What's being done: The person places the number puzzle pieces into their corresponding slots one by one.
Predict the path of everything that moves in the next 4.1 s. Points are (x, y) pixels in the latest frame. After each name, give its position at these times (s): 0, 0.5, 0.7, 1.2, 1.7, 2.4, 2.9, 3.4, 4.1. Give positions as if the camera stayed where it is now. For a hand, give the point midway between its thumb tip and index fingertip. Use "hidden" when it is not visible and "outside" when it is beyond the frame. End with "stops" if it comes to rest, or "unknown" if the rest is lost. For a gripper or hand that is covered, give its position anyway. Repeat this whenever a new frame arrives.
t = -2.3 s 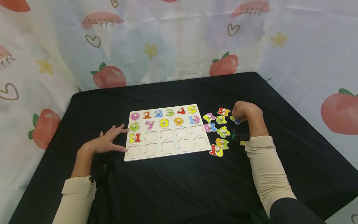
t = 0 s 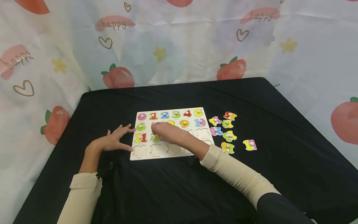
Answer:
yellow and green number 13 piece: (229, 136) (229, 136) (229, 136) (229, 136) (229, 136) (228, 136) (222, 129) (209, 130) (184, 134)
right hand: (162, 137) (159, 138) (160, 139) (184, 124) (226, 120) (238, 136) (228, 128) (214, 128) (189, 134)

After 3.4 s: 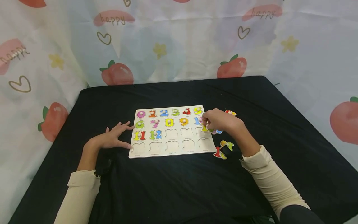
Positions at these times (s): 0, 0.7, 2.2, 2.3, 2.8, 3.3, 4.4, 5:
yellow and green number 13 piece: (208, 128) (183, 133) (172, 133) stops
pink and yellow number 14 piece: (215, 119) (215, 119) (215, 119) (215, 119) (215, 119) (215, 119) (197, 129) (189, 132)
right hand: (213, 127) (188, 132) (194, 122) (198, 120) (224, 114) (224, 121) (204, 129) (196, 133)

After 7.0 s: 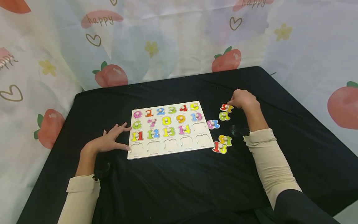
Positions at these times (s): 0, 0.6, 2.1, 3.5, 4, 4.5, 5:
orange and red number 15 piece: (227, 108) (225, 106) (199, 128) stops
right hand: (235, 106) (232, 107) (206, 129) (229, 108) (226, 109) (238, 121) (231, 141)

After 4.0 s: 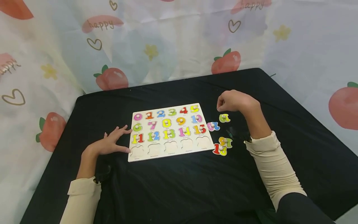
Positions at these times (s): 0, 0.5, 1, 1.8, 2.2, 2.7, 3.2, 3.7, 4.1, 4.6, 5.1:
green and orange number 16 piece: (225, 142) (225, 142) (226, 142) (200, 139) (180, 144) (153, 149) (141, 152) (136, 152) stops
right hand: (226, 110) (237, 122) (231, 142) (208, 139) (188, 144) (161, 148) (146, 152) (141, 151) (141, 151) (147, 145) (181, 129)

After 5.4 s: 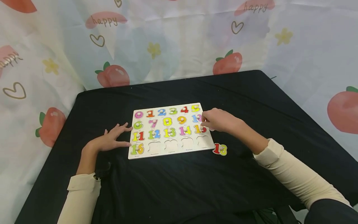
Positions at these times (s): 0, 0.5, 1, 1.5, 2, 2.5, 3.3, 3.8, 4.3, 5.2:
yellow and pink number 17 piece: (248, 138) (248, 138) (229, 135) (211, 133) (183, 142) (163, 149) (153, 148) stops
right hand: (209, 126) (246, 132) unknown

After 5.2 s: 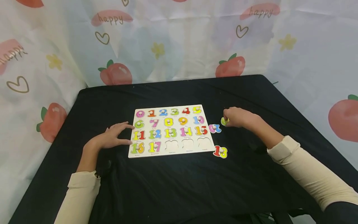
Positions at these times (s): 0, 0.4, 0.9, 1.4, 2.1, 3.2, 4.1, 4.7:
red and yellow number 18 piece: (220, 152) (220, 152) (216, 150) (181, 144) (171, 146) stops
right hand: (231, 126) (231, 153) (225, 152) (189, 144) (178, 146) (198, 133) (231, 120) (234, 122)

